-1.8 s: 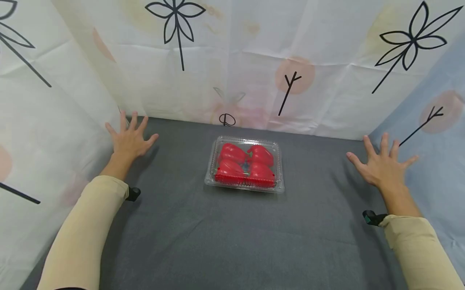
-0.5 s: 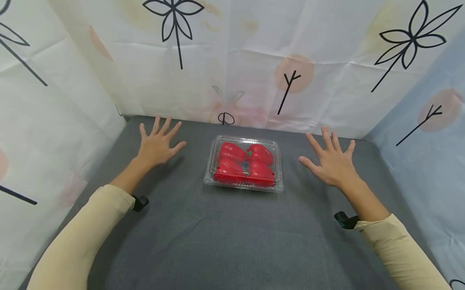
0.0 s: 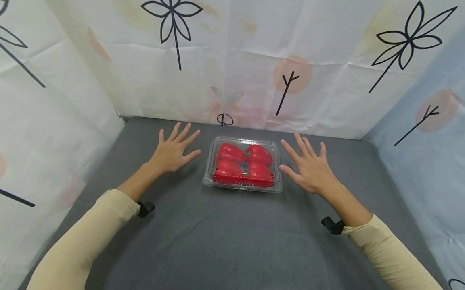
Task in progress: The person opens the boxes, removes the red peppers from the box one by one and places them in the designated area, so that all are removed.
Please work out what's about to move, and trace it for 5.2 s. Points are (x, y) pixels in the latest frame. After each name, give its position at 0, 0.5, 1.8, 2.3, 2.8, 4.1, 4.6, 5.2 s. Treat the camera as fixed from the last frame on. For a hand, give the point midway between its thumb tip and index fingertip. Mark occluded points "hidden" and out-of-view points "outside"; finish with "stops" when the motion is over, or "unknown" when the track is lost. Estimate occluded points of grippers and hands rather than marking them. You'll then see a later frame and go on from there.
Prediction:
left hand: (197, 142) (209, 152) (206, 157) (205, 162) (205, 166) stops
right hand: (281, 154) (257, 174) (233, 187) (229, 188) (223, 188) (218, 187) stops

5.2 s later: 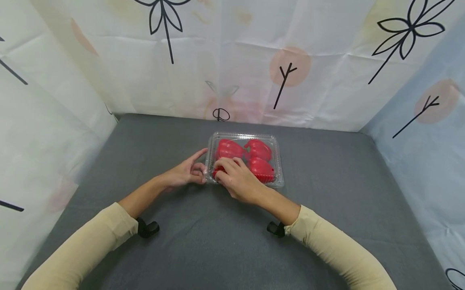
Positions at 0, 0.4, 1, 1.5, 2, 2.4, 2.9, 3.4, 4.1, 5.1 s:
right hand: (216, 184) (216, 184) (221, 180) (240, 174) (255, 167) (267, 165) (269, 166) (271, 166) (276, 168) (288, 142)

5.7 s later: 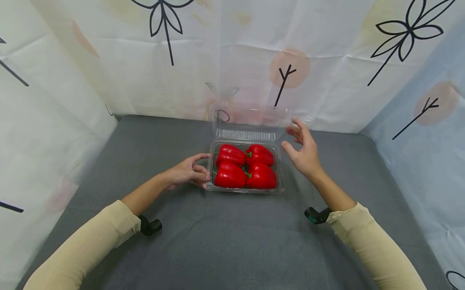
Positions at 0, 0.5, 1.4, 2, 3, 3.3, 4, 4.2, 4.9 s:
clear plastic clamshell box: (246, 167) (246, 172) (247, 174) stops
red bell pepper: (262, 177) (262, 177) (262, 177) (262, 177) (262, 189) (261, 189) (261, 189) stops
right hand: (288, 130) (287, 128) (280, 139) (275, 152) (259, 184) (258, 185) (257, 187) (258, 188) (259, 183)

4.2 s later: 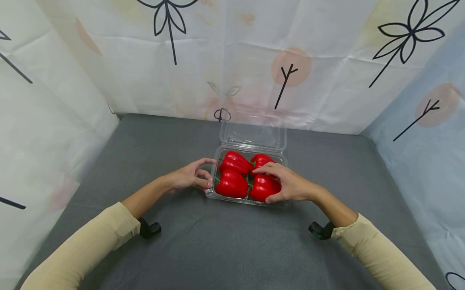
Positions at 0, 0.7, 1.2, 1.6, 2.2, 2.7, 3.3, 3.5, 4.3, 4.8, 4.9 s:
red bell pepper: (264, 187) (266, 186) (275, 179) (296, 163) (321, 154) (332, 153) (335, 157) stops
right hand: (259, 187) (260, 183) (270, 173) (293, 158) (321, 147) (336, 145) (341, 149) (341, 149) (321, 140) (283, 156) (278, 159)

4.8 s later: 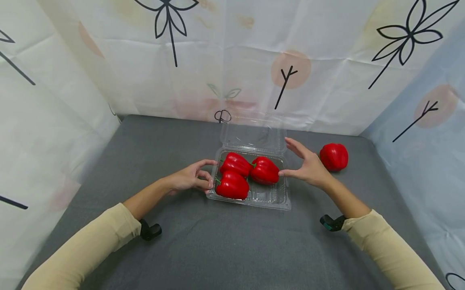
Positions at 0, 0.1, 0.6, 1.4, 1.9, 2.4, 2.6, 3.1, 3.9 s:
red bell pepper: (265, 170) (265, 170) (265, 170) (265, 170) (265, 170) (266, 169) (269, 166) (288, 160) (311, 153)
right hand: (282, 156) (278, 160) (266, 169) (262, 169) (262, 170) (263, 168) (267, 166) (288, 159) (312, 152)

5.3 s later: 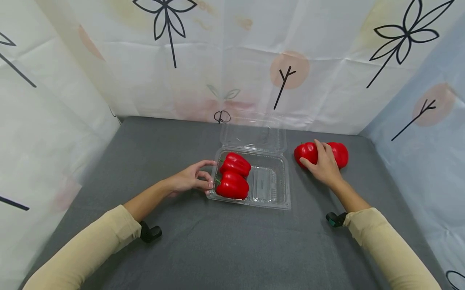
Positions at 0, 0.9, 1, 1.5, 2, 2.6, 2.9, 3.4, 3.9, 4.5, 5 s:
right hand: (309, 151) (275, 150) (267, 154) (246, 169) (240, 175) (233, 180) (229, 184) (228, 184) (229, 183) stops

